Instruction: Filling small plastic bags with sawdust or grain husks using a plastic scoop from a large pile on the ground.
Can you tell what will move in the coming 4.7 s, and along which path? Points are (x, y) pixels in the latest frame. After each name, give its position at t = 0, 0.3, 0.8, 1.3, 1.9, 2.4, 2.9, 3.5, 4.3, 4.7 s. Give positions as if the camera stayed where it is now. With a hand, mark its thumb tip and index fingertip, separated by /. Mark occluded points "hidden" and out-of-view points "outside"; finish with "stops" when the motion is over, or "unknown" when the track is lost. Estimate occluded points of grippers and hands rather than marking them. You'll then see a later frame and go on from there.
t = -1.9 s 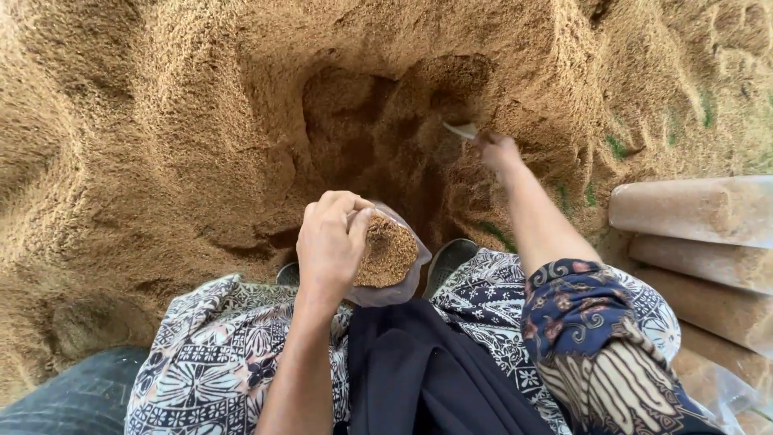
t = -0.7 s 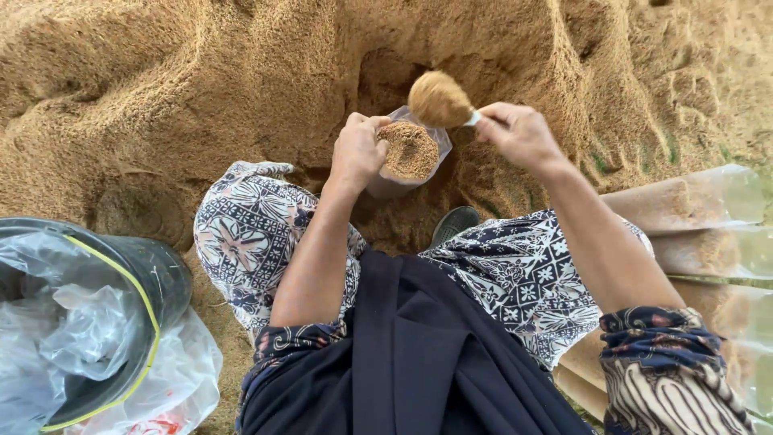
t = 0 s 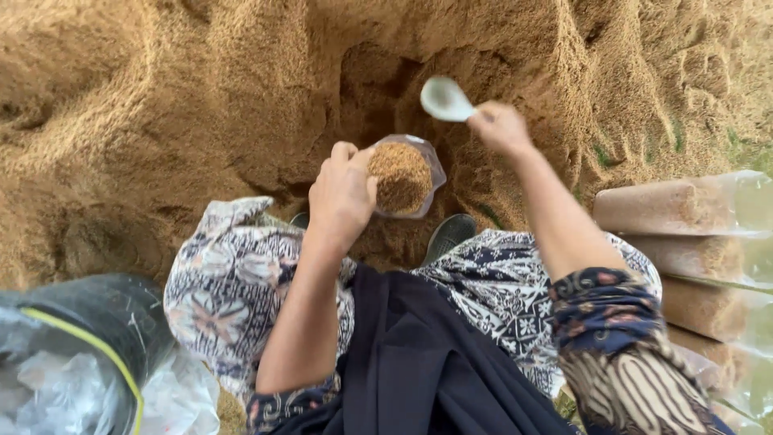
white plastic scoop: (451, 103) (416, 141) (485, 96) (480, 54) (414, 140) (407, 180) (399, 162) (404, 148) (389, 169) (444, 116)
clear plastic bag of sawdust: (402, 178) (403, 184) (400, 181) (395, 157) (397, 153) (395, 160) (396, 162) (395, 165) stops
left hand: (370, 181)/(371, 156) (377, 180)/(374, 169) (370, 167)/(376, 165) (352, 137)/(350, 137) (365, 143)/(356, 149) (371, 146)/(358, 139) (356, 153)/(359, 154) (357, 154)/(361, 155) (355, 157)/(357, 158) (379, 170)/(348, 164)
right hand: (465, 121)/(470, 119) (431, 148)/(431, 155) (498, 100)/(496, 104) (503, 81)/(502, 74) (451, 150)/(451, 146) (447, 198)/(441, 198) (443, 187)/(420, 176) (440, 171)/(419, 162) (427, 183)/(400, 177) (475, 153)/(463, 141)

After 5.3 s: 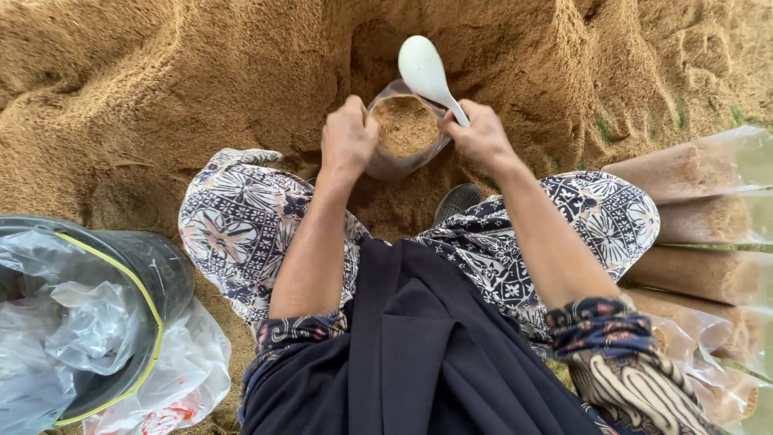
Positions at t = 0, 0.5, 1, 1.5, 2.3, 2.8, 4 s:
white plastic scoop: (429, 76) (414, 76) (436, 84) (418, 109) (405, 133) (414, 106) (410, 56)
clear plastic bag of sawdust: (405, 130) (408, 133) (416, 127) (414, 130) (410, 126) (407, 132) (403, 114)
left hand: (369, 122)/(368, 127) (374, 138)/(367, 139) (391, 127)/(371, 126) (378, 129)/(376, 140) (373, 128)/(371, 139) (375, 129)/(371, 140) (368, 107)/(356, 116)
right hand: (443, 126)/(441, 128) (434, 112)/(436, 110) (478, 99)/(464, 99) (448, 123)/(438, 121) (438, 141)/(421, 146) (449, 116)/(435, 117) (435, 93)/(440, 94)

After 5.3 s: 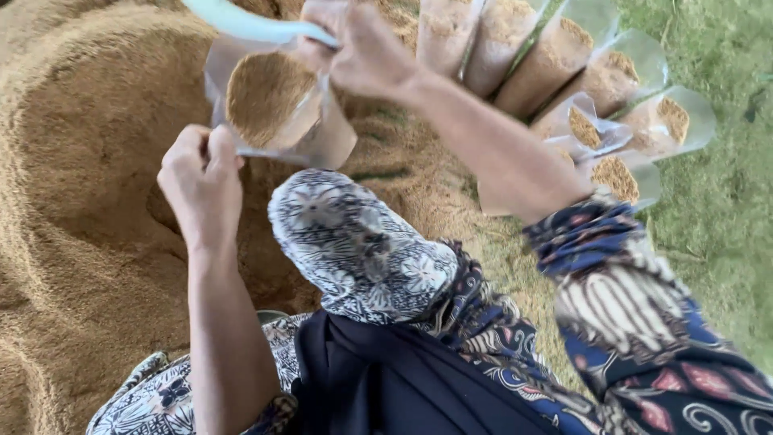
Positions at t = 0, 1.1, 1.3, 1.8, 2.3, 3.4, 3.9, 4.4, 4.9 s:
white plastic scoop: (251, 23) (551, 105) (552, 107) (546, 125) (545, 96) (284, 142) (244, 107) (160, 56) (175, 75)
clear plastic bag of sawdust: (278, 105) (518, 142) (521, 142) (517, 158) (514, 158) hidden hidden hidden hidden
left hand: (217, 136)/(230, 145) (423, 163)/(419, 171) (425, 163)/(419, 171) (427, 178)/(417, 184) (423, 187)/(415, 190) (190, 240)/(181, 247) (15, 324)/(61, 283) outside/(35, 279) (36, 285)/(62, 261)
right hand: (310, 47)/(306, 52) (565, 136)/(562, 132) (568, 135)/(566, 132) (565, 144)/(567, 144) (563, 118)/(562, 115) (301, 142)/(302, 141) (249, 104)/(238, 103) (149, 50)/(128, 57) (151, 72)/(142, 85)

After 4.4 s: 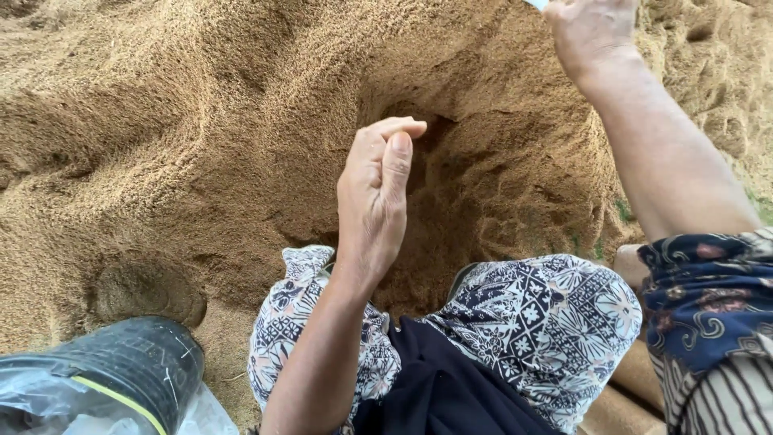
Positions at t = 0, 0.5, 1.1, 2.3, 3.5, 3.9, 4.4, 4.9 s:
white plastic scoop: (537, 4) (525, 27) outside stops
empty clear plastic bag: hidden hidden hidden (44, 429) (281, 391) (479, 226) (503, 216) (497, 200)
left hand: (401, 141)/(422, 134) (424, 144)/(436, 135) (433, 203)/(437, 186) (96, 387)/(105, 386) outside/(55, 426) (373, 208)/(390, 194) (411, 233)/(442, 200) (404, 211)/(405, 177)
right hand: (579, 20)/outside (554, 31)/(533, 25) (518, 173)/(508, 158) (512, 150)/(501, 137) (551, 186)/(525, 141) (567, 198)/(600, 135) (593, 170)/(627, 116) (613, 164)/(637, 120)

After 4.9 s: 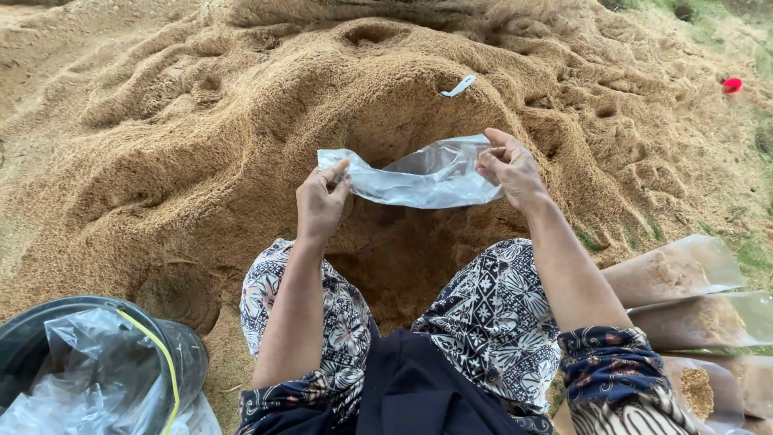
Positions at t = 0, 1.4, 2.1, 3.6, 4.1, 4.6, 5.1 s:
empty clear plastic bag: (413, 179) (417, 165) (409, 175) (439, 210) (430, 250) (427, 262) (418, 212)
left hand: (352, 182)/(349, 159) (321, 161)/(311, 151) (320, 174)/(318, 154) (318, 141)/(334, 131) (347, 177)/(362, 160) (352, 173)/(368, 162) (343, 181)/(348, 176)
right hand: (480, 152)/(490, 130) (486, 156)/(499, 119) (487, 157)/(481, 139) (389, 173)/(358, 152) (389, 200)/(372, 192) (337, 184)/(337, 174) (364, 181)/(364, 177)

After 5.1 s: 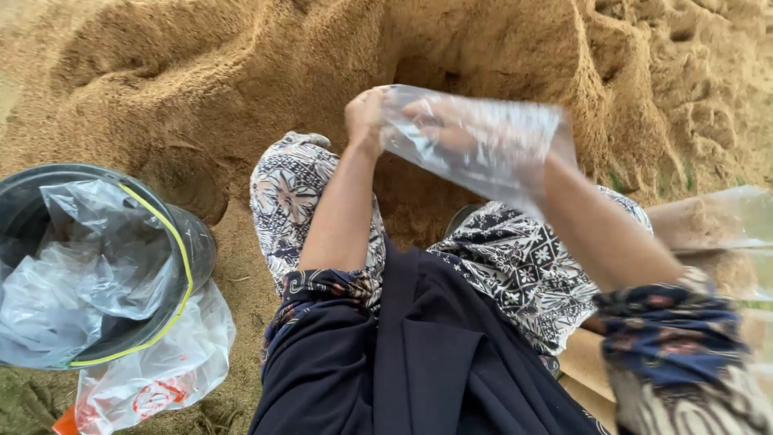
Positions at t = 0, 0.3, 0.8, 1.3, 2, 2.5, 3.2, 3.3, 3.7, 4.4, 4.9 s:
white plastic scoop: outside outside outside outside outside outside outside outside outside (506, 28) (445, 179)
empty clear plastic bag: (473, 143) (458, 89) (452, 95) (473, 99) (458, 111) (452, 94) (441, 110) (441, 111) (433, 108) (436, 95) (438, 99)
left hand: (382, 92)/(387, 87) (373, 111)/(376, 106) (390, 115)/(371, 119) (454, 64)/(440, 69) (487, 93)/(491, 60) (442, 100)/(437, 90) (407, 113)/(424, 85) (404, 120)/(422, 88) (402, 121)/(418, 87) (438, 131)/(420, 79) (440, 137)/(421, 80)
right hand: (442, 92)/(434, 88) (535, 83)/(502, 63) (501, 109)/(481, 107) (501, 129)/(495, 115) (460, 124)/(453, 121) (470, 107)/(459, 107) (467, 117)/(462, 123) (467, 118)/(461, 125) (491, 78)/(467, 73) (524, 61)/(520, 58) (441, 204)/(441, 201)

